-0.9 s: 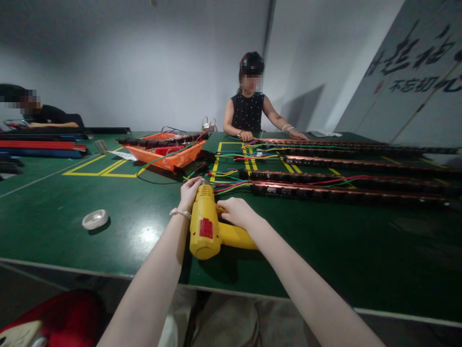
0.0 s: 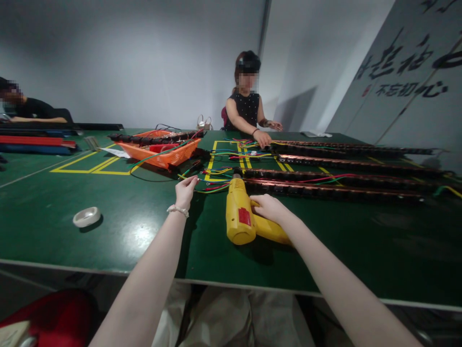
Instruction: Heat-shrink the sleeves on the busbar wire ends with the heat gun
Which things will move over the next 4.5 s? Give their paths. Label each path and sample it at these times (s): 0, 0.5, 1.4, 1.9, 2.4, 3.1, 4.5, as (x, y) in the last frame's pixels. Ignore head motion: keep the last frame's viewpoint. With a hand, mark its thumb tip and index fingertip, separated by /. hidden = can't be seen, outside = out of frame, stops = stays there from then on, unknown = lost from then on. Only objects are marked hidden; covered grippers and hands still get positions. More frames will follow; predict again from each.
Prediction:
yellow heat gun: (242, 212) (220, 220) (205, 219) (208, 223) (233, 216) (228, 225) (247, 217)
left hand: (199, 177)/(198, 176) (199, 179)/(200, 183) (199, 179)/(196, 190) (200, 179)/(200, 185) (201, 180)/(202, 191) (198, 178)/(201, 187) (196, 177)/(199, 187)
right hand: (253, 208)/(249, 205) (232, 212)/(231, 208) (218, 213)/(220, 208) (220, 215)/(222, 211) (241, 212)/(243, 209) (236, 216)/(240, 214) (252, 212)/(253, 211)

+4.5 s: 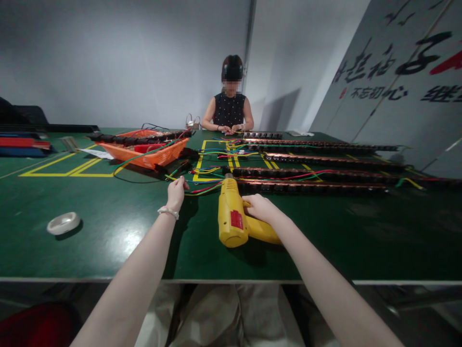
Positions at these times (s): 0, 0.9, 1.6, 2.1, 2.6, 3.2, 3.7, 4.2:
yellow heat gun: (234, 214) (191, 225) (230, 214) (223, 221) (209, 236) (212, 243) (211, 235) (207, 222)
black and copper busbar with colored wires: (307, 188) (309, 189) (309, 189) (309, 188) (311, 189) (307, 186) (307, 186) (304, 166)
left hand: (183, 177)/(186, 187) (185, 176)/(182, 188) (184, 176)/(184, 187) (185, 176)/(183, 187) (184, 178)/(185, 188) (241, 187)/(239, 181) (246, 196)/(245, 185) (245, 161)/(253, 147)
right hand: (238, 209)/(240, 208) (205, 217)/(206, 211) (236, 210)/(237, 205) (232, 214)/(232, 210) (225, 224)/(222, 221) (228, 229)/(227, 226) (229, 229)/(228, 227) (226, 234)/(226, 232)

